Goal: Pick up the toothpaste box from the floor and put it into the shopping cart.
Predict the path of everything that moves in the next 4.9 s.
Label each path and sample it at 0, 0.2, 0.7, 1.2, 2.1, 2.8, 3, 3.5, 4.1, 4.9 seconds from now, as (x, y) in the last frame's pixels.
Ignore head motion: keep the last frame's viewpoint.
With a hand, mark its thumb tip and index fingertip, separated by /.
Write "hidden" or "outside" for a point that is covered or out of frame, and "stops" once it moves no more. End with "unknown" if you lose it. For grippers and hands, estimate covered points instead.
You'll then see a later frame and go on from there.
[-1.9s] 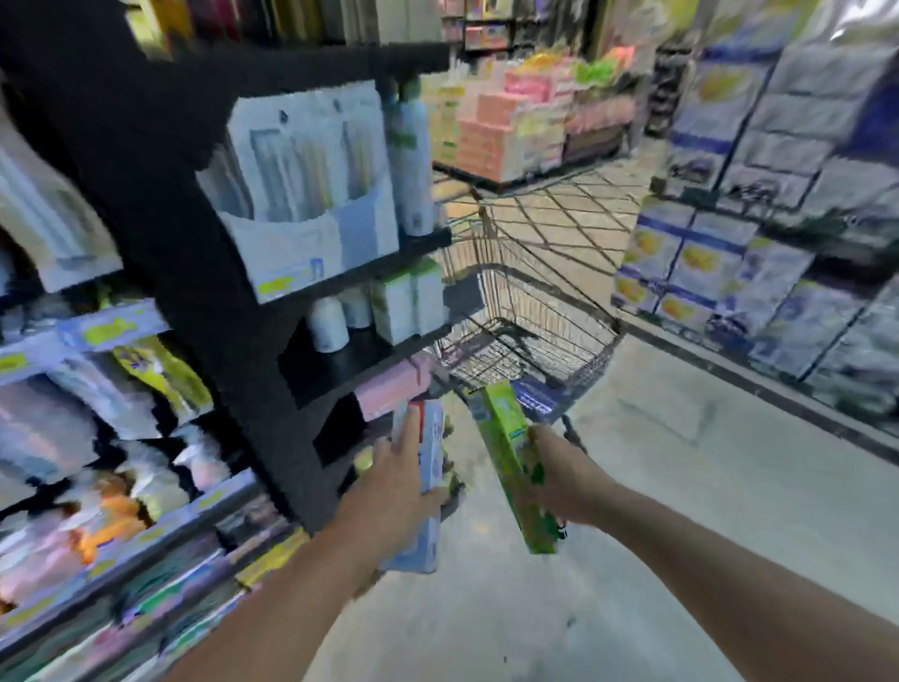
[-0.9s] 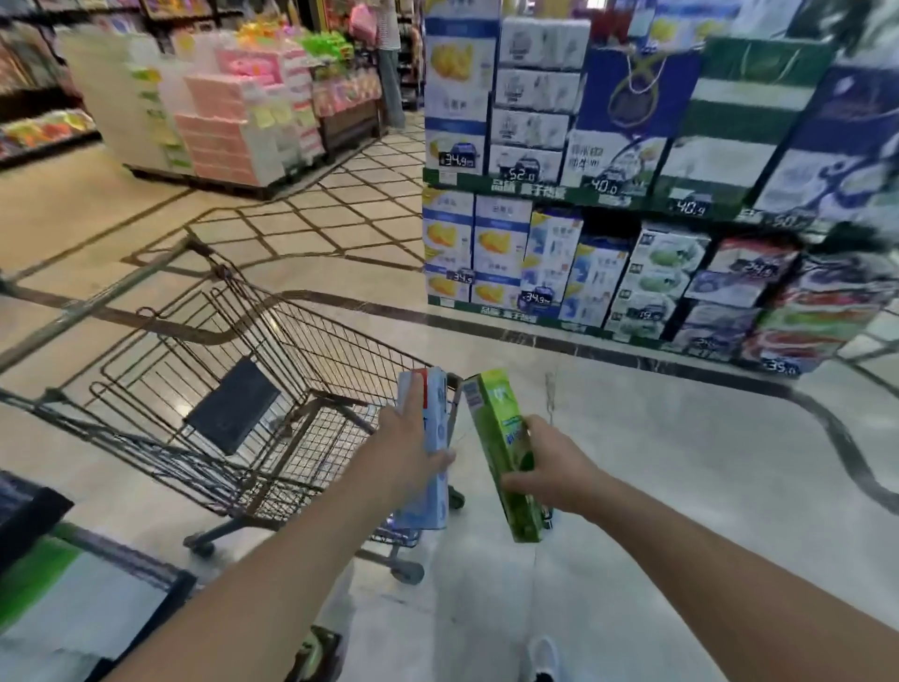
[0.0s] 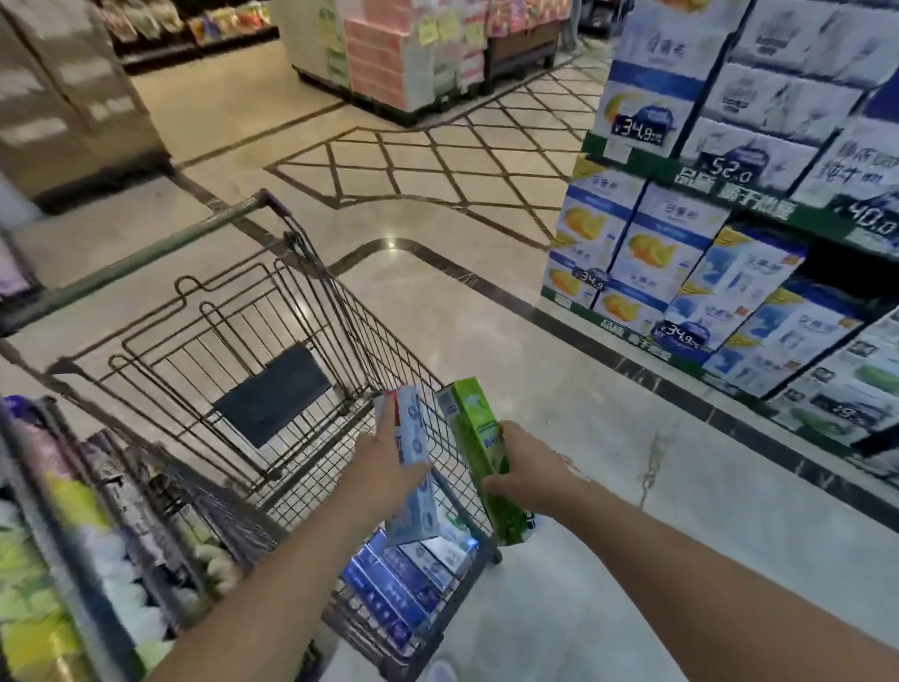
pale blue toothpaste box: (410, 464) (413, 459) (438, 479) (452, 490) (450, 503) (457, 508) (457, 508) (457, 508) hidden hidden
lime green toothpaste box: (485, 460) (460, 445) (452, 466) (462, 481) (456, 490) (470, 495) (470, 495) (470, 495) hidden hidden
left hand: (435, 460)/(392, 384) (428, 456)/(382, 403) (440, 482)/(416, 470) (455, 495)/(445, 488) (453, 515)/(434, 498) (379, 424)/(325, 412) (345, 435)/(266, 416) outside unknown
right hand: (482, 477)/(491, 437) (462, 461)/(467, 430) (463, 474)/(458, 464) (461, 488)/(464, 488) (463, 499)/(463, 492) (406, 400)/(400, 353) (396, 405)/(371, 339) outside/(267, 556) unknown

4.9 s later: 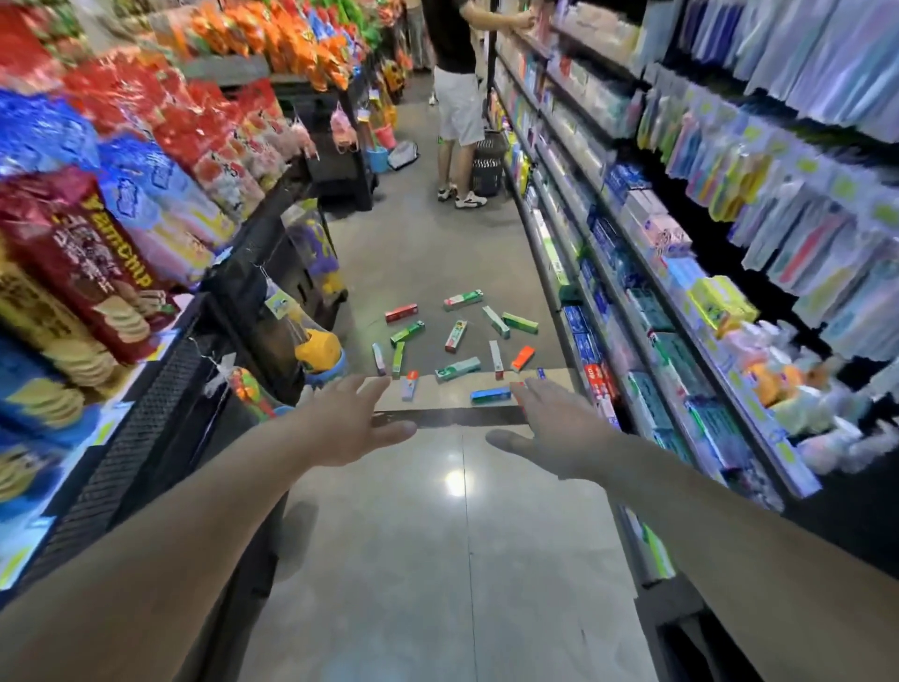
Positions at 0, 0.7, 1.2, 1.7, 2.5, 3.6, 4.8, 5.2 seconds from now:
pale teal and green toothpaste box: (457, 370) (457, 370) (457, 370) (457, 370) (457, 370) (459, 304) (581, 236) (632, 395)
blue and green Darlie toothpaste box: (490, 395) (490, 395) (490, 395) (490, 395) (490, 395) (495, 323) (604, 281) (626, 507)
left hand: (414, 424)/(389, 374) (390, 270)/(378, 253) (418, 223)/(409, 216) (445, 202)/(437, 201) (465, 337)/(466, 326) (463, 307)/(461, 297) (578, 247)/(612, 236) (615, 411)/(679, 410)
right hand: (487, 432)/(512, 381) (434, 276)/(454, 258) (445, 230)/(464, 220) (463, 206)/(478, 204) (485, 346)/(507, 352) (488, 324)/(510, 319) (588, 277)/(640, 276) (599, 480)/(687, 534)

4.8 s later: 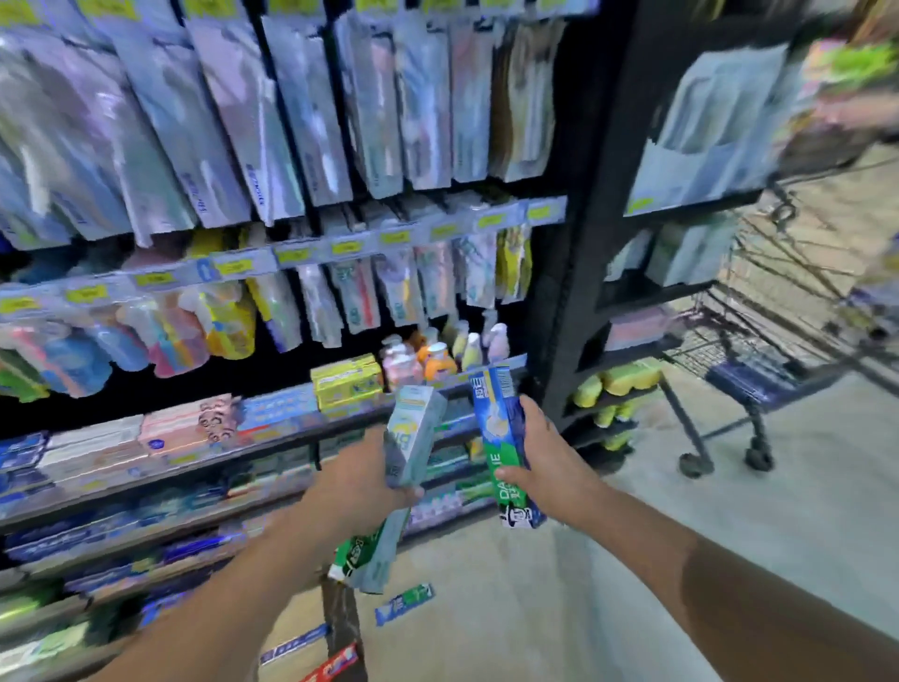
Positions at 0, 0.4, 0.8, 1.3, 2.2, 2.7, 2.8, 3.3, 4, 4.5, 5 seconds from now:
pale teal and green toothpaste box: (393, 485) (700, 408) (808, 372) (865, 294) (860, 252) (798, 302) (790, 319) (749, 366) (754, 367) (774, 360) (774, 360)
blue and green Darlie toothpaste box: (504, 446) (814, 410) outside outside outside (813, 317) (796, 332) (759, 371) (759, 369) (778, 365) (778, 365)
left hand: (423, 488)/(391, 440) (729, 421)/(687, 377) (835, 386)/(805, 349) (891, 310)/(867, 285) (865, 262)/(844, 251) (801, 306)/(778, 303) (792, 321)/(769, 320) (756, 372)/(727, 368) (761, 377)/(726, 368) (797, 297)/(760, 301) (844, 221)/(788, 216)
right hand: (497, 468)/(512, 400) (797, 432)/(826, 369) (894, 405)/outside outside (896, 280)/outside (820, 327)/(812, 311) (805, 342)/(797, 327) (770, 381)/(755, 366) (778, 383)/(748, 362) (799, 293)/(789, 299) (858, 219)/(822, 205)

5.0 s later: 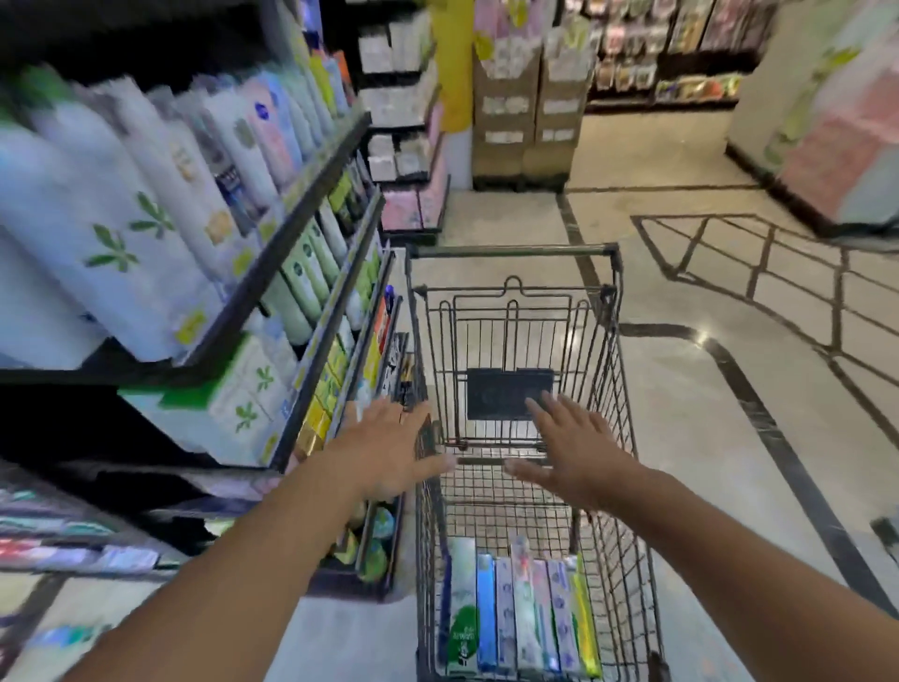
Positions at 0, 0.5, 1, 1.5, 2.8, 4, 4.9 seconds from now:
left hand: (456, 460)/(426, 398) (222, 623)/(215, 529) unknown
right hand: (507, 463)/(528, 392) (263, 624)/(316, 490) outside unknown

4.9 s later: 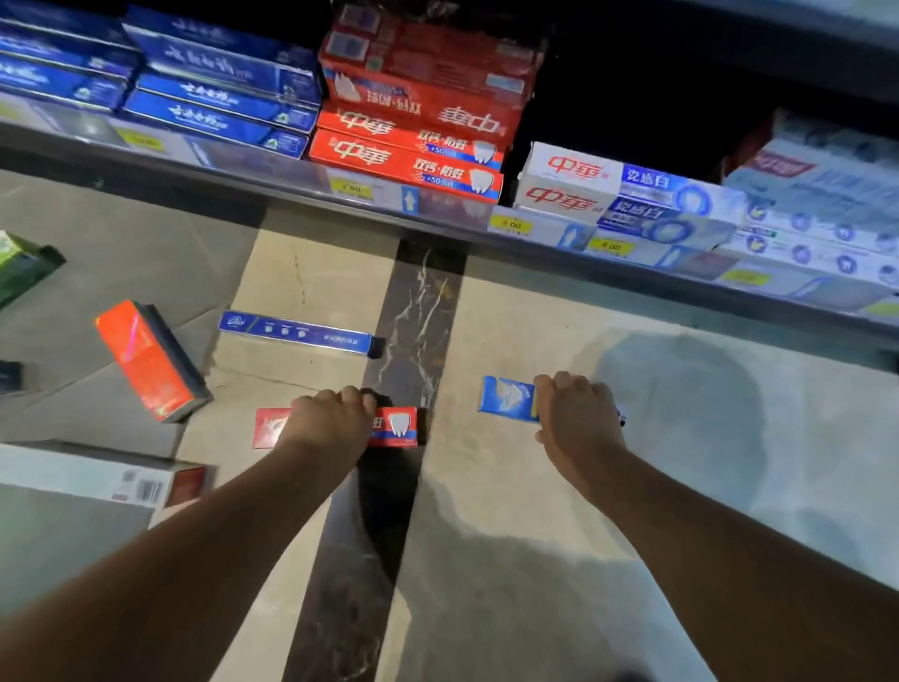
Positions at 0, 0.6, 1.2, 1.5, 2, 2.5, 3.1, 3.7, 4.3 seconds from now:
red toothpaste box: (337, 426) hidden hidden hidden hidden hidden hidden hidden outside
blue toothpaste box with green end: (548, 404) hidden hidden hidden hidden hidden hidden hidden outside

